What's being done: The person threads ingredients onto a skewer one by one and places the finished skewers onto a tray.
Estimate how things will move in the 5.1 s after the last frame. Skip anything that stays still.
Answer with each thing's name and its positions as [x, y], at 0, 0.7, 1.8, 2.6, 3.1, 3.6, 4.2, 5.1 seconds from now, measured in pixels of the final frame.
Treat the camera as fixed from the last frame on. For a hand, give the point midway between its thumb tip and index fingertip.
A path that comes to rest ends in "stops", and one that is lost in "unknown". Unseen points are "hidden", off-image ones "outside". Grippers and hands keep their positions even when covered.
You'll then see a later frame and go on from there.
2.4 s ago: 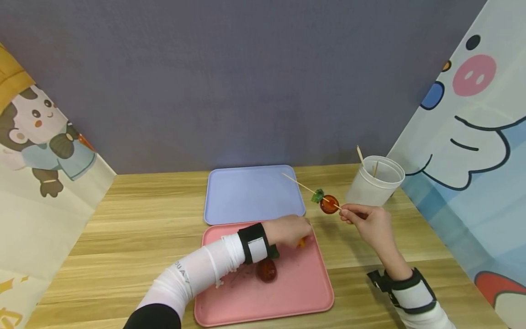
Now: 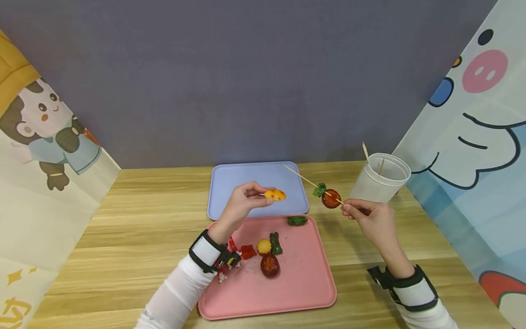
wooden skewer with mushroom and green leaf: [322, 192] [317, 191] [301, 198] stops
orange spotted toy food piece: [275, 195] [262, 190] [245, 175] [247, 172] [249, 172] [249, 173] [249, 173] [253, 175]
left hand: [271, 199] [259, 192] [247, 175] [250, 172] [253, 172] stops
right hand: [348, 205] [344, 204] [330, 210] stops

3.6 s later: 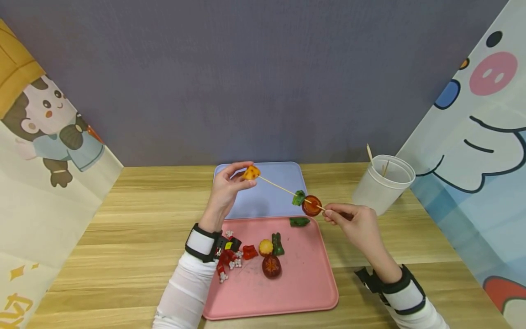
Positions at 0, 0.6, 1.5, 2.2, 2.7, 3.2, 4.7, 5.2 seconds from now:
orange spotted toy food piece: [251, 173] [251, 173] [255, 175] [259, 176] [266, 179] [274, 184] [289, 191] [301, 188]
left hand: [254, 173] [255, 173] [258, 174] [260, 175] [267, 179] [275, 183] [287, 193] [293, 206]

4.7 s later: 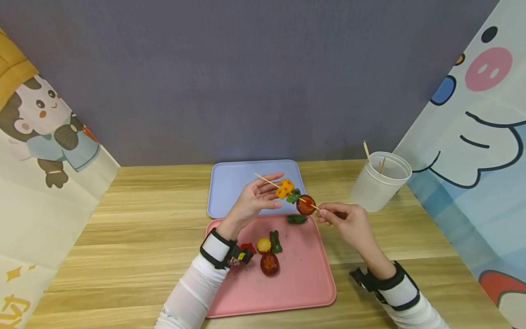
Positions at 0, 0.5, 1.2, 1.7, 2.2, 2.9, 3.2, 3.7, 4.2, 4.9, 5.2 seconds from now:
wooden skewer with mushroom and green leaf: [297, 197] [307, 193] [320, 192] [320, 191] [319, 191] [317, 189] [317, 188] [313, 185] [307, 183] [298, 183] [294, 182]
orange spotted toy food piece: [285, 189] [298, 186] [311, 184] [311, 183] [310, 182] [308, 180] [308, 180] [304, 177] [297, 174] [288, 175] [284, 175]
green toy pepper piece: [297, 219] [297, 219] [297, 219] [299, 219] [299, 220] [295, 215] [290, 209] [278, 195] [265, 185] [245, 169] [240, 163]
left hand: [283, 191] [290, 204] [306, 222] [306, 222] [305, 221] [302, 218] [296, 210] [283, 198] [269, 185] [247, 168] [241, 162]
right hand: [322, 210] [333, 207] [347, 207] [347, 207] [345, 207] [343, 204] [343, 203] [340, 201] [333, 197] [326, 196] [322, 196]

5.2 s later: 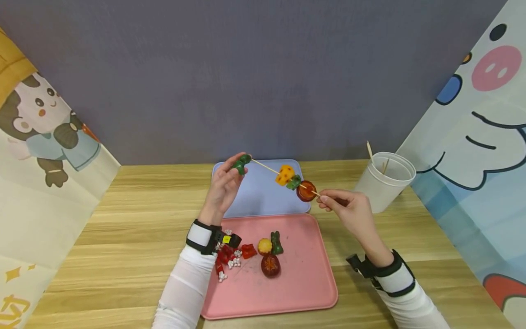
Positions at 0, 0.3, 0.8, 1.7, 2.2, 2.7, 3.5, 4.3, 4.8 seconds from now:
wooden skewer with mushroom and green leaf: [296, 183] [296, 184] [295, 187] [295, 188] [295, 188] [293, 189] [291, 190] [289, 194] [286, 194]
orange spotted toy food piece: [285, 175] [284, 176] [284, 180] [284, 180] [284, 180] [282, 181] [280, 182] stops
green toy pepper piece: [241, 164] [243, 163] [249, 164] [248, 162] [252, 165] [253, 167] [267, 175] [270, 177] [271, 177]
left hand: [241, 162] [243, 162] [247, 162] [247, 162] [252, 163] [254, 165] [265, 173] [270, 175] [270, 174]
right hand: [324, 197] [323, 198] [323, 202] [323, 202] [323, 202] [321, 203] [318, 205] [312, 213] [306, 218]

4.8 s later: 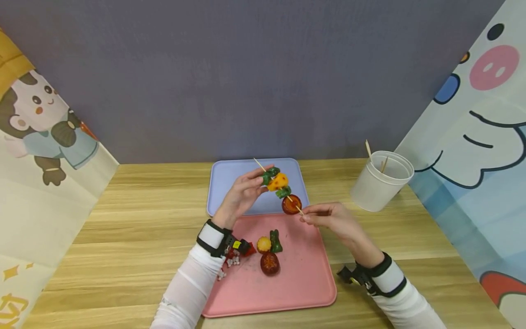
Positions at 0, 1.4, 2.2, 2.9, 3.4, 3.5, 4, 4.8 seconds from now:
wooden skewer with mushroom and green leaf: [285, 193] [291, 178] stops
orange spotted toy food piece: [278, 183] [288, 171] stops
green toy pepper piece: [270, 175] [285, 165] stops
left hand: [269, 172] [186, 188] [173, 198] [174, 198] [182, 198] [186, 196] [211, 187] [232, 182]
right hand: [305, 217] [301, 194] [298, 196] [295, 197] [296, 196] [300, 193] [336, 174] [394, 165]

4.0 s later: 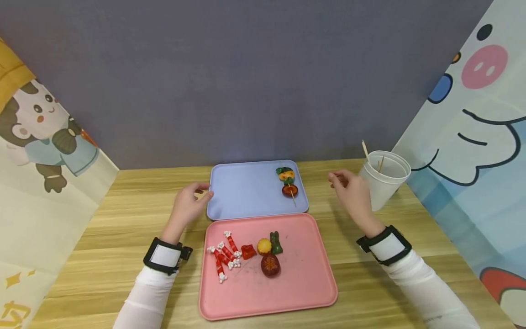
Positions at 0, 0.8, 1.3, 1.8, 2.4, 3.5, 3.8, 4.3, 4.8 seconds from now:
thin bare wooden skewer: [381, 164] [381, 164] [383, 160] [381, 161] [382, 165] [383, 177] [375, 176] [320, 188] [311, 191]
left hand: [211, 190] [231, 184] [236, 183] [232, 182] [232, 182] [255, 177] [267, 177] [283, 181] [297, 197]
right hand: [334, 175] [390, 164] [390, 158] [390, 158] [395, 154] [424, 170] [400, 169] [357, 174] [340, 179]

